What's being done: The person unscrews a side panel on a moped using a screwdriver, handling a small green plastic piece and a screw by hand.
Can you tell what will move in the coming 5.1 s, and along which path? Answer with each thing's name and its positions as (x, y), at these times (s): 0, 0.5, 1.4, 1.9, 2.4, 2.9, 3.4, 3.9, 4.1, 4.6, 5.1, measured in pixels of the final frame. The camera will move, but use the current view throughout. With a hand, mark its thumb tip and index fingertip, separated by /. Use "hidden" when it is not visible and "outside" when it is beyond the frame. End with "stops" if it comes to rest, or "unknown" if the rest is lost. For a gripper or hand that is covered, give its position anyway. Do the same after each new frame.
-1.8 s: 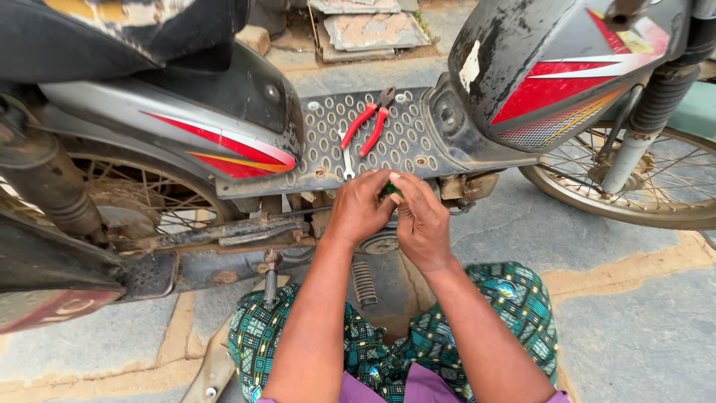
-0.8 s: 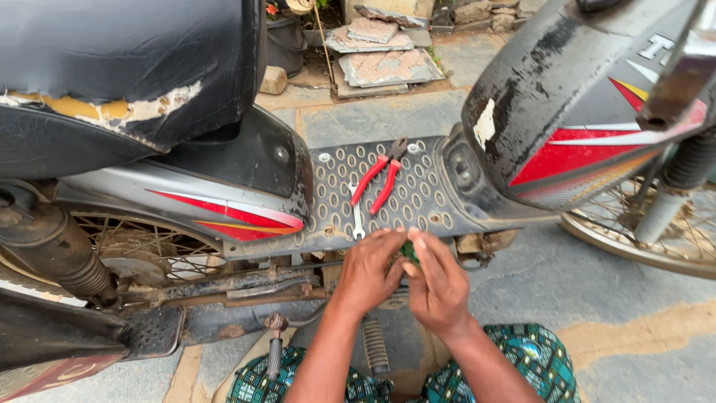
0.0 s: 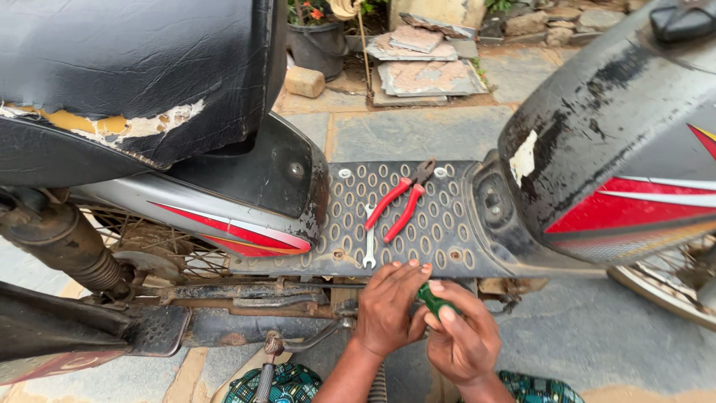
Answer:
left hand: (432, 299)/(425, 269) (428, 292)/(426, 267) (425, 286)/(424, 268) (430, 292)/(425, 271) (432, 302)/(427, 269) (435, 300)/(425, 271) (429, 299)/(423, 276) (429, 299)/(421, 273) (424, 293)/(422, 274) (436, 302)/(426, 279) (433, 297)/(425, 281)
right hand: (429, 312)/(446, 308) (443, 312)/(454, 294) (435, 314)/(448, 303) (427, 323)/(440, 309) (439, 314)/(452, 296) (445, 314)/(455, 303) (433, 312)/(457, 297) (432, 314)/(446, 300) (429, 310)/(443, 294) (444, 333)/(461, 313) (450, 327)/(462, 307)

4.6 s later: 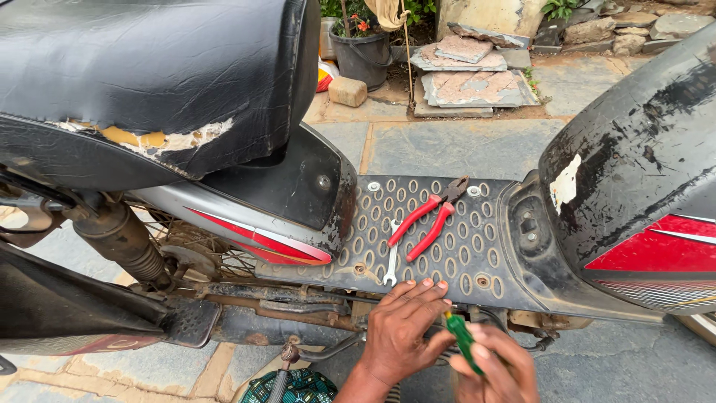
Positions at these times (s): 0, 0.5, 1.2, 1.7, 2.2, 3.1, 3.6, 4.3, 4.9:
right hand: (459, 365)/(479, 346) (465, 360)/(479, 341) (464, 363)/(485, 351) (453, 356)/(481, 341) (459, 343)/(474, 328) (457, 345)/(479, 328) (464, 345)/(480, 324) (463, 361)/(467, 347) (462, 356)/(478, 343)

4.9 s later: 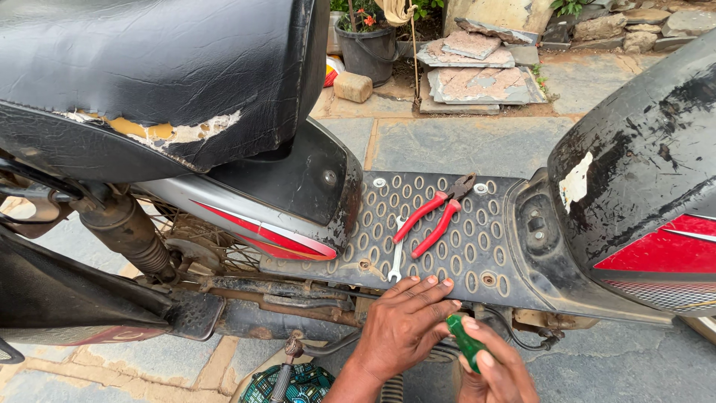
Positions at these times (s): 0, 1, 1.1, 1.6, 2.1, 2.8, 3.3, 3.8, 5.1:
green-handled screwdriver: (464, 339) (464, 336) (467, 339) (457, 333) (449, 328) (463, 332) (463, 332) (456, 338) (452, 333)
left hand: (453, 329)/(454, 303) (448, 323)/(444, 308) (447, 322)/(446, 307) (448, 327)/(446, 303) (439, 323)/(451, 292) (450, 327)/(444, 309) (452, 332)/(444, 309) (445, 324)/(446, 304) (446, 327)/(445, 301)
right hand: (467, 356)/(483, 343) (457, 344)/(487, 326) (464, 347)/(472, 318) (451, 350)/(480, 329) (445, 345)/(452, 333) (468, 354)/(483, 340) (467, 351)/(481, 333) (462, 359)/(475, 336) (444, 347)/(456, 339)

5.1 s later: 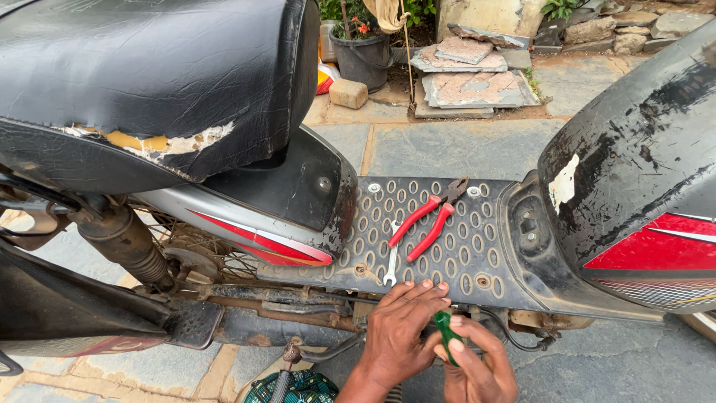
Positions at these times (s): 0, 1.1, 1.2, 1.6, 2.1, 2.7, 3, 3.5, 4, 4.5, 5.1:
green-handled screwdriver: (449, 335) (468, 336) (466, 335) (443, 332) (452, 347) (440, 329) (436, 331) (443, 323) (444, 318) (449, 311) (450, 315)
left hand: (443, 329)/(442, 303) (453, 329)/(445, 309) (453, 331)/(444, 308) (441, 328)/(444, 300) (445, 331)/(447, 313) (439, 333)/(441, 301) (439, 329)/(440, 299) (435, 322)/(443, 298) (440, 316)/(447, 270) (447, 314)/(443, 295) (449, 314)/(444, 294)
right hand: (442, 349)/(453, 341) (480, 360)/(502, 338) (478, 356)/(496, 336) (430, 348)/(445, 344) (457, 371)/(467, 346) (433, 346)/(433, 337) (425, 347)/(431, 337) (428, 333)/(450, 319) (422, 324)/(445, 306) (438, 331)/(456, 315) (456, 336)/(462, 317)

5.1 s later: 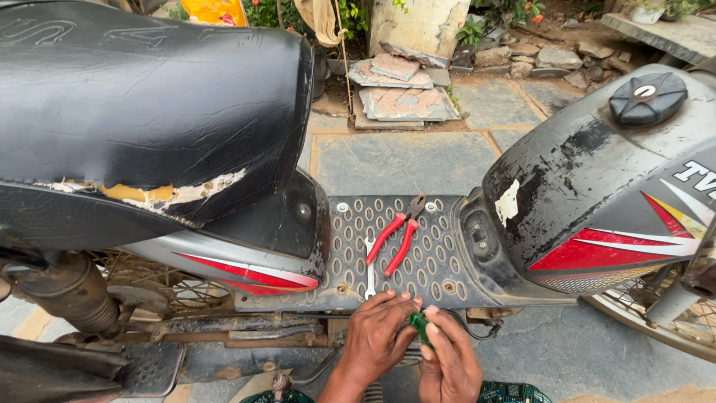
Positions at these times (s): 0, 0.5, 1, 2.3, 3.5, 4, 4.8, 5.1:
green-handled screwdriver: (421, 326) (429, 324) (419, 329) (422, 329) (436, 332) (433, 332) (423, 330) (417, 330)
left hand: (417, 325)/(413, 307) (418, 331)/(411, 302) (414, 330)/(412, 303) (416, 331)/(413, 311) (426, 337)/(416, 307) (423, 339)/(416, 310) (415, 331)/(415, 308) (415, 330)/(414, 309)
right hand: (426, 344)/(431, 326) (429, 335)/(441, 321) (414, 340)/(428, 326) (416, 341)/(428, 325) (437, 340)/(456, 320) (431, 342)/(446, 324) (425, 350)/(433, 329) (414, 344)/(425, 329)

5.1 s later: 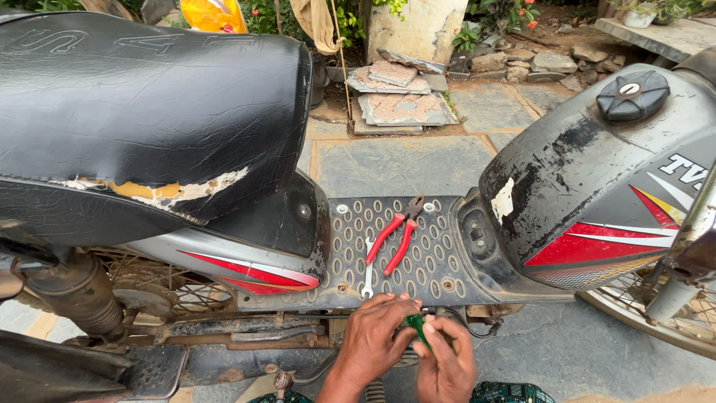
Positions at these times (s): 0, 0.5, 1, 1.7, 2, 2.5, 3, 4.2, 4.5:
green-handled screwdriver: (418, 326) (420, 323) (425, 323) (442, 322) (447, 323) (446, 323) (449, 327) stops
left hand: (416, 326)/(414, 305) (417, 330)/(418, 307) (423, 331)/(416, 303) (426, 325)/(419, 306) (428, 326)/(423, 309) (433, 335)/(422, 300) (440, 330)/(436, 309) stops
right hand: (416, 341)/(426, 325) (411, 340)/(427, 326) (423, 335)/(434, 318) (440, 329)/(459, 316) (450, 329)/(469, 316) (445, 330)/(470, 311) (450, 333)/(475, 310) (469, 337)/(480, 312) (460, 338)/(481, 323)

